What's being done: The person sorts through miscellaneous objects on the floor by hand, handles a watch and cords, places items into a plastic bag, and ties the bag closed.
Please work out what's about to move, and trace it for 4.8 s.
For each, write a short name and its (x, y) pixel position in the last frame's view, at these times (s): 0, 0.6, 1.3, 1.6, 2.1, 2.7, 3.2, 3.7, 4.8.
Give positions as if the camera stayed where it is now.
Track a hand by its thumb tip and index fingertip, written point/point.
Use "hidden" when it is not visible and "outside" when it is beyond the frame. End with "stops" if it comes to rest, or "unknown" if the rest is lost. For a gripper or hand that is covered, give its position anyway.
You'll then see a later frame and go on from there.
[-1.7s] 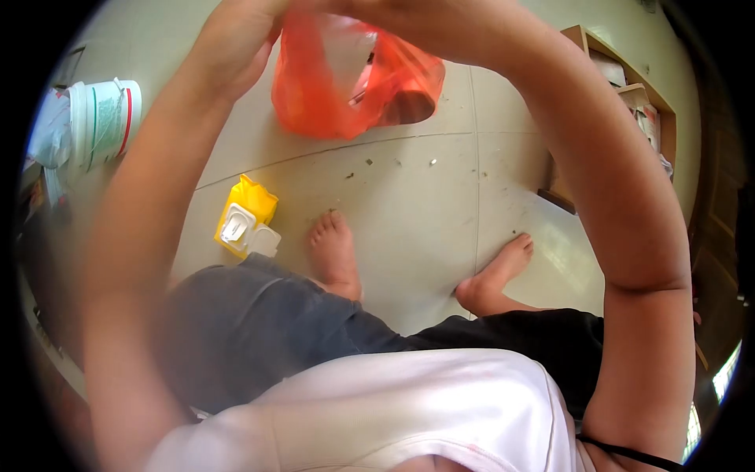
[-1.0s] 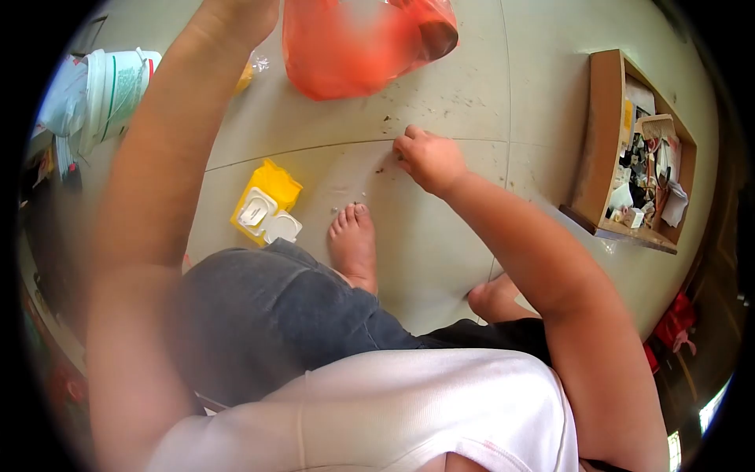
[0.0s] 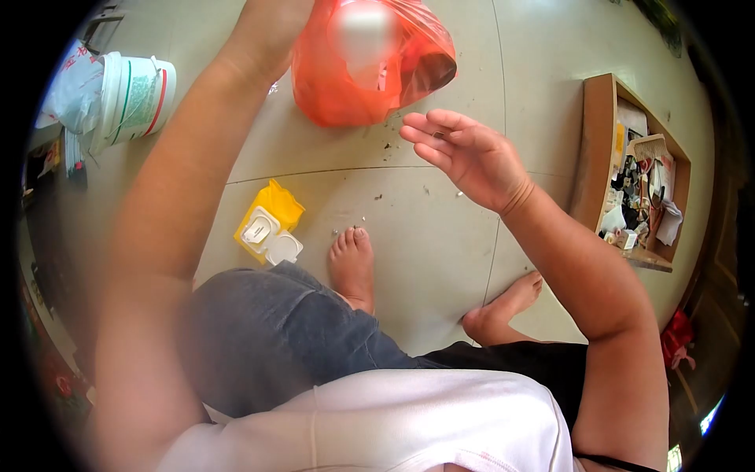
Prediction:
red plastic bag with items inside: (370, 64) (375, 61) (411, 48) (428, 39) (513, 58) (559, 132) (522, 115) (502, 107) (483, 117)
left hand: outside outside outside outside outside (522, 83)/(545, 83) (513, 78)/(512, 77) (501, 76)/(493, 71) (505, 65)/(476, 60)
right hand: (456, 132)/(425, 117) (450, 138)/(430, 112) (615, 232)/(614, 222) (600, 232)/(594, 221) (615, 219)/(611, 212) (550, 106)/(548, 67) (495, 102)/(493, 96) (494, 91)/(493, 84) (499, 115)/(498, 108)

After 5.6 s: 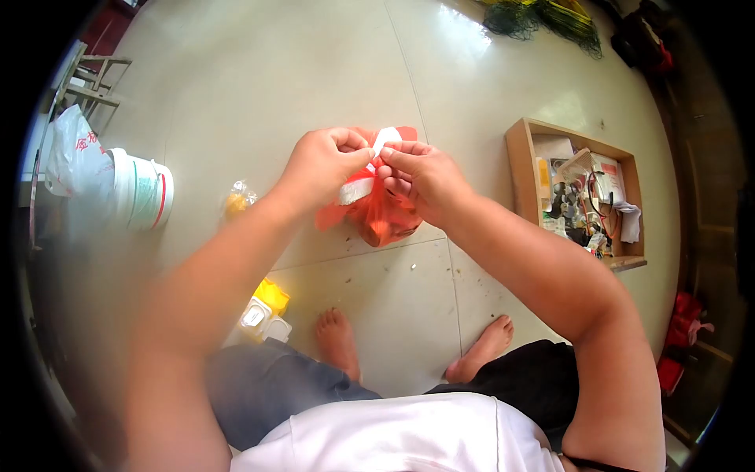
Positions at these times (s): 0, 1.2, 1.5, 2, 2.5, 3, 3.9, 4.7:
red plastic bag with items inside: (377, 191) (404, 161) (400, 166) (385, 171) (388, 167) (383, 170) stops
left hand: (369, 151)/(364, 160) (397, 172)/(400, 146) (382, 168)/(389, 151) (374, 157)/(368, 152) (370, 146)/(366, 147) (366, 149)/(366, 143) (354, 146)/(356, 144) (358, 148)/(358, 147)
right hand: (391, 148)/(387, 151) (413, 131)/(415, 129) (412, 129)/(414, 130) (378, 127)/(380, 129) (400, 140)/(401, 139) (385, 133)/(389, 134) (376, 144)/(374, 146) (379, 144)/(379, 146)

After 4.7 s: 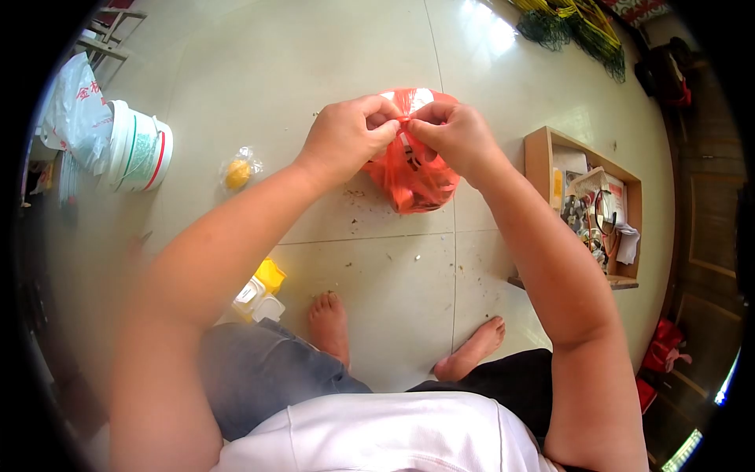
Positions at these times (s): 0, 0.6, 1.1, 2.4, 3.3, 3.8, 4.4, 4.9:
red plastic bag with items inside: (412, 155) (418, 157) (413, 165) (413, 166) (421, 165) (428, 164) stops
left hand: (395, 127)/(394, 127) (405, 120)/(405, 126) (406, 126)/(406, 124) (409, 126)/(418, 125) (423, 146)/(426, 135) (423, 149)/(432, 137) (423, 154)/(422, 141) (420, 144)/(418, 138)
right hand: (416, 128)/(413, 130) (436, 130)/(434, 132) (443, 145)/(433, 146) (430, 125)/(426, 129) (445, 136)/(440, 132) (458, 171)/(456, 176) (472, 141)/(461, 150) (457, 149)/(452, 161)

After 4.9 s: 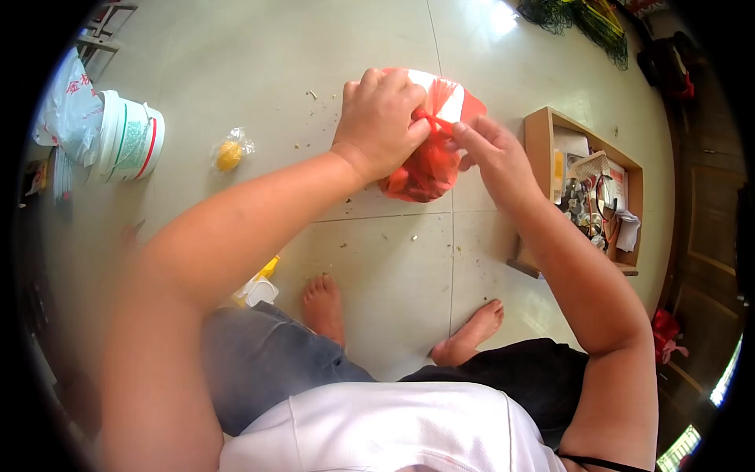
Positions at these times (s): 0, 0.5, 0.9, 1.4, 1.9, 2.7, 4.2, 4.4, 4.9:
red plastic bag with items inside: (426, 137) (423, 129) (420, 126) (417, 130) (412, 133) (408, 134) (407, 133) (404, 129) (385, 136)
left hand: (417, 119)/(415, 112) (403, 119)/(394, 123) (423, 125)/(424, 140) (431, 140)/(429, 149) (412, 142)/(415, 144) (402, 144)/(407, 147) (411, 128)/(418, 135) (405, 122)/(411, 128) (381, 123)/(385, 128)
right hand: (457, 123)/(451, 136) (424, 179)/(428, 162) (412, 180)/(414, 162) (430, 204)/(428, 168) (414, 185)/(415, 167) (415, 169)/(414, 169) (429, 145)/(426, 143) (427, 134)/(428, 129) (404, 125)/(404, 120)

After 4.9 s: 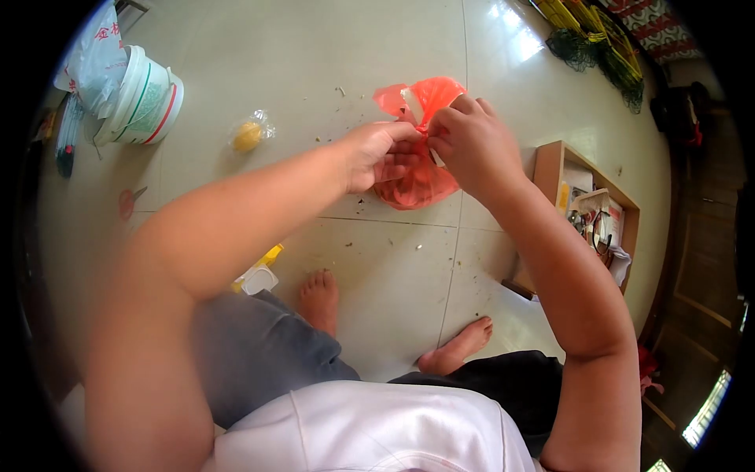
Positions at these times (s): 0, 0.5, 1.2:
left hand: (419, 132)/(421, 137) (415, 141)/(418, 146) (428, 146)/(434, 150)
right hand: (440, 137)/(441, 133) (434, 145)/(441, 151) (448, 152)/(450, 148)

